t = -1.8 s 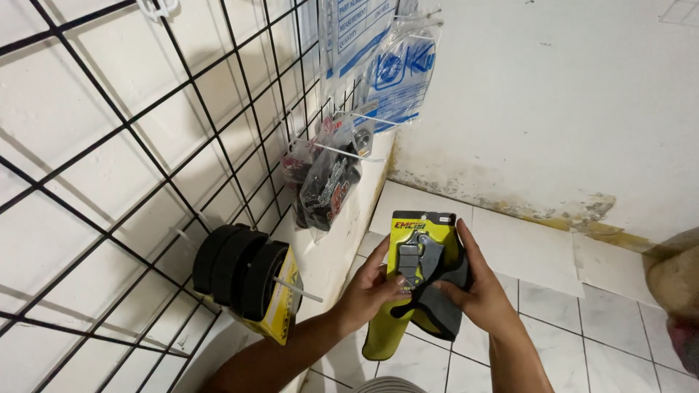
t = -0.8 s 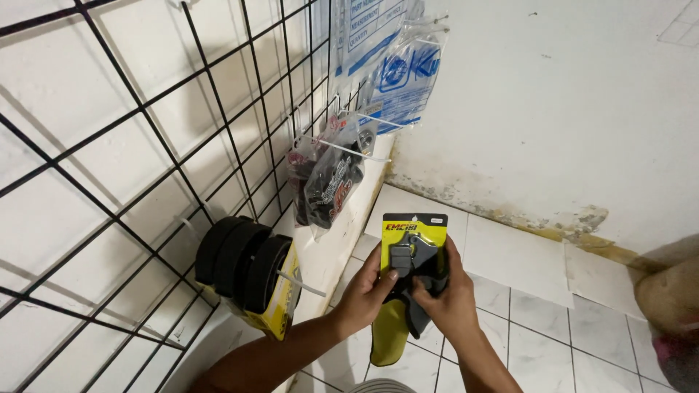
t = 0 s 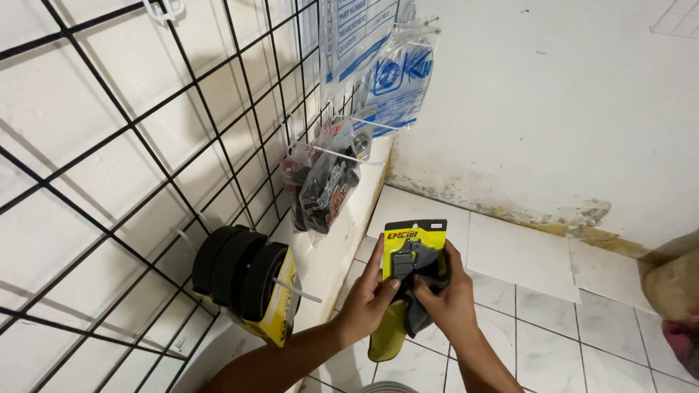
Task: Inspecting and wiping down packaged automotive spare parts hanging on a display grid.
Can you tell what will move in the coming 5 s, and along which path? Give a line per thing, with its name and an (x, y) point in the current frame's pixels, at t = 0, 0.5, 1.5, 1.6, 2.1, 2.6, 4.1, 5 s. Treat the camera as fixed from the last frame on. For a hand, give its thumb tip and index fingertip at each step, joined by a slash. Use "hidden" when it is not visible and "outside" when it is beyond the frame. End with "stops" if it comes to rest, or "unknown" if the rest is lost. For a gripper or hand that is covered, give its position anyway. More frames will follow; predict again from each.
right hand: (417, 283)/(439, 241) (422, 277)/(438, 247) (419, 283)/(439, 242) (420, 280)/(440, 242) (422, 276)/(440, 249) (425, 269)/(441, 254) (423, 284)/(440, 245) (423, 299)/(435, 246)

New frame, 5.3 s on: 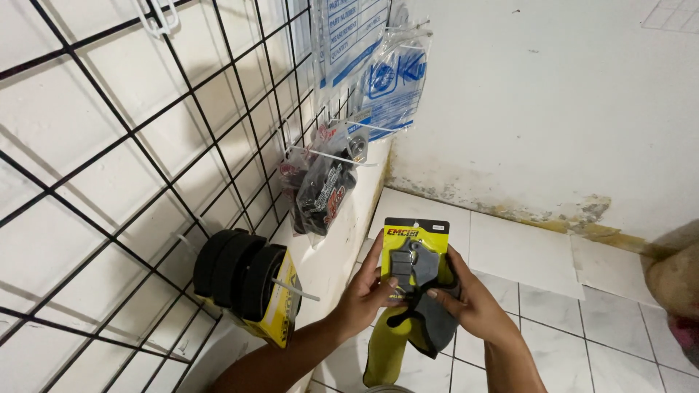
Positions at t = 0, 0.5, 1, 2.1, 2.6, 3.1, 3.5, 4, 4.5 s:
gray and yellow cloth: (421, 323) (421, 322) (418, 323) (407, 313) (408, 309) (407, 310) (415, 323) stops
right hand: (434, 295)/(437, 249) (436, 299)/(437, 251) (420, 304)/(435, 249) (395, 294)/(441, 233) (399, 294)/(439, 233) (394, 299)/(440, 232) (411, 296)/(438, 242) (420, 299)/(441, 249) (427, 297)/(441, 249)

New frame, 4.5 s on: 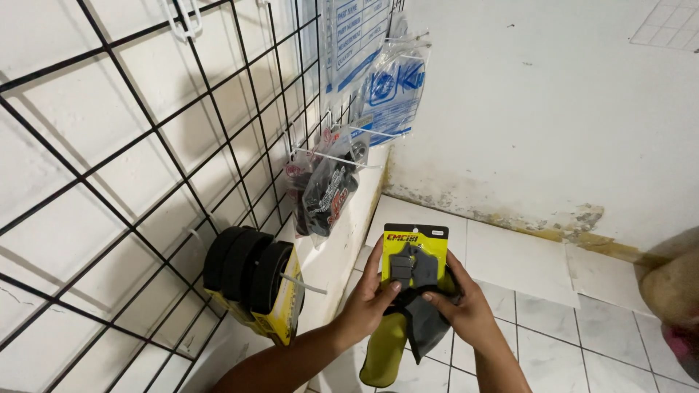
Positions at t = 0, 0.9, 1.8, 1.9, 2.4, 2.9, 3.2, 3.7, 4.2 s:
yellow brake pad package: (414, 265) (413, 269) (413, 274) (413, 280) (413, 304) (413, 277) (413, 273) (409, 255) (396, 246)
gray and yellow cloth: (414, 325) (425, 302) (431, 297) (434, 292) (447, 318) (435, 290) (439, 281) (416, 291) (406, 276)
left hand: (398, 288)/(385, 238) (397, 288)/(385, 241) (398, 296)/(403, 262) (400, 298)/(409, 266) (404, 307)/(416, 272) (398, 294)/(410, 261) (399, 291)/(409, 257) (395, 287)/(390, 245) (359, 261)/(374, 249)
right hand: (428, 300)/(441, 252) (444, 269)/(453, 235) (441, 274)/(439, 244) (442, 279)/(438, 247) (429, 280)/(420, 255) (442, 271)/(443, 253) (481, 238)/(460, 238) (428, 272)/(430, 248) (382, 309)/(390, 266)

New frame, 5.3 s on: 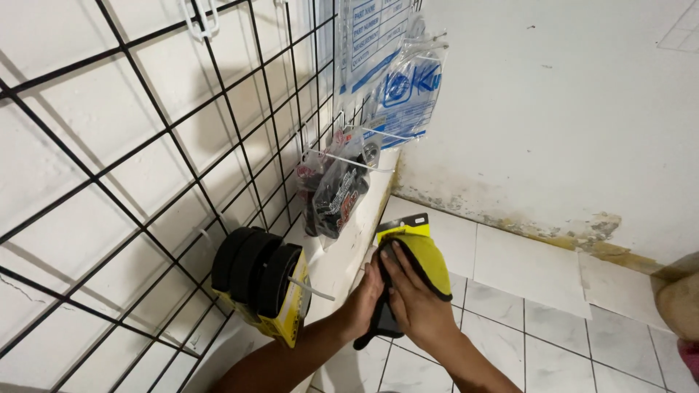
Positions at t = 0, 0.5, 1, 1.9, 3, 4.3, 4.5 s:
left hand: (366, 266)/(386, 245) (374, 274)/(389, 249) (370, 282)/(387, 257) (369, 273)/(387, 251) (367, 278)/(389, 253) stops
right hand: (392, 293)/(386, 255) (393, 285)/(388, 248) (390, 290)/(387, 253) (390, 284)/(389, 248) (391, 284)/(390, 249) (391, 289)/(386, 254) (389, 304)/(383, 270)

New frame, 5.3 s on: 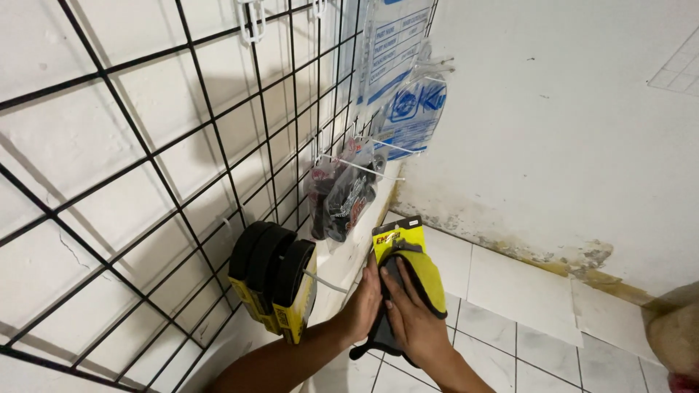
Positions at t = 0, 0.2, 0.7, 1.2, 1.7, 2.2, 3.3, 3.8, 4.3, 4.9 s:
yellow brake pad package: (399, 250) (410, 259) (397, 253) (400, 256) (391, 260) (404, 265) (414, 266) (426, 259) stops
gray and yellow cloth: (410, 293) (417, 283) (415, 301) (415, 301) (419, 284) (412, 308) (422, 299) (424, 307) (428, 297) (429, 313)
left hand: (363, 270)/(380, 248) (382, 284)/(398, 255) (358, 262)/(383, 244) (368, 265)/(384, 250) (383, 288)/(377, 260) (390, 287)/(383, 259) (405, 281)/(409, 250) (416, 275)/(403, 233) (419, 272)/(404, 235) (407, 279)/(396, 232)
right hand: (388, 305)/(385, 273) (396, 292)/(393, 258) (399, 319)/(389, 287) (390, 318)/(384, 284) (394, 271)/(417, 234) (409, 287)/(428, 259) (434, 257)/(430, 252) (454, 271)/(445, 269) (416, 290)/(455, 265) (428, 294)/(448, 267)

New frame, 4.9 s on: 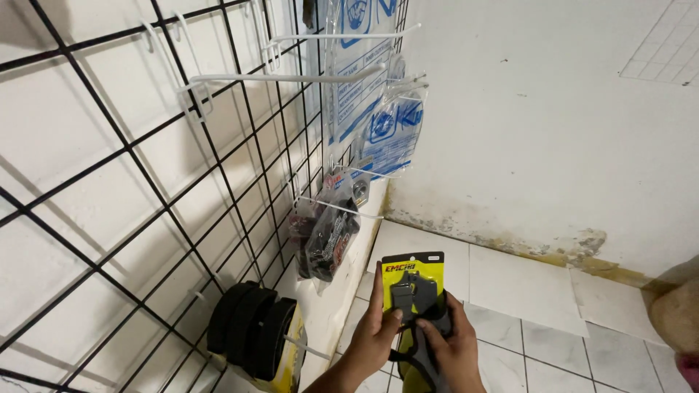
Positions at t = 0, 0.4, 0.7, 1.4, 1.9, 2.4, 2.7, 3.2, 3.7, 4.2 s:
yellow brake pad package: (413, 290) (409, 292) (404, 294) (405, 302) (405, 304) (406, 300) (419, 299) (435, 269) (457, 182) (487, 133)
gray and yellow cloth: (424, 347) (415, 348) (414, 348) (419, 348) (414, 352) (414, 355) (417, 357) (429, 324) (453, 231) (469, 181)
left hand: (396, 318)/(380, 267) (393, 316)/(377, 269) (389, 319)/(373, 271) (387, 326)/(373, 280) (385, 329)/(374, 282) (389, 319)/(375, 277) (398, 327)/(389, 285) (409, 294)/(409, 259) (437, 200)/(440, 169) (478, 143)/(483, 114)
right hand: (421, 327)/(438, 294) (418, 328)/(434, 295) (410, 331)/(432, 300) (435, 311)/(430, 304) (436, 319)/(431, 317) (433, 328)/(425, 325) (448, 323)/(439, 319) (459, 291)/(449, 288) (470, 201)/(459, 202) (490, 155)/(481, 155)

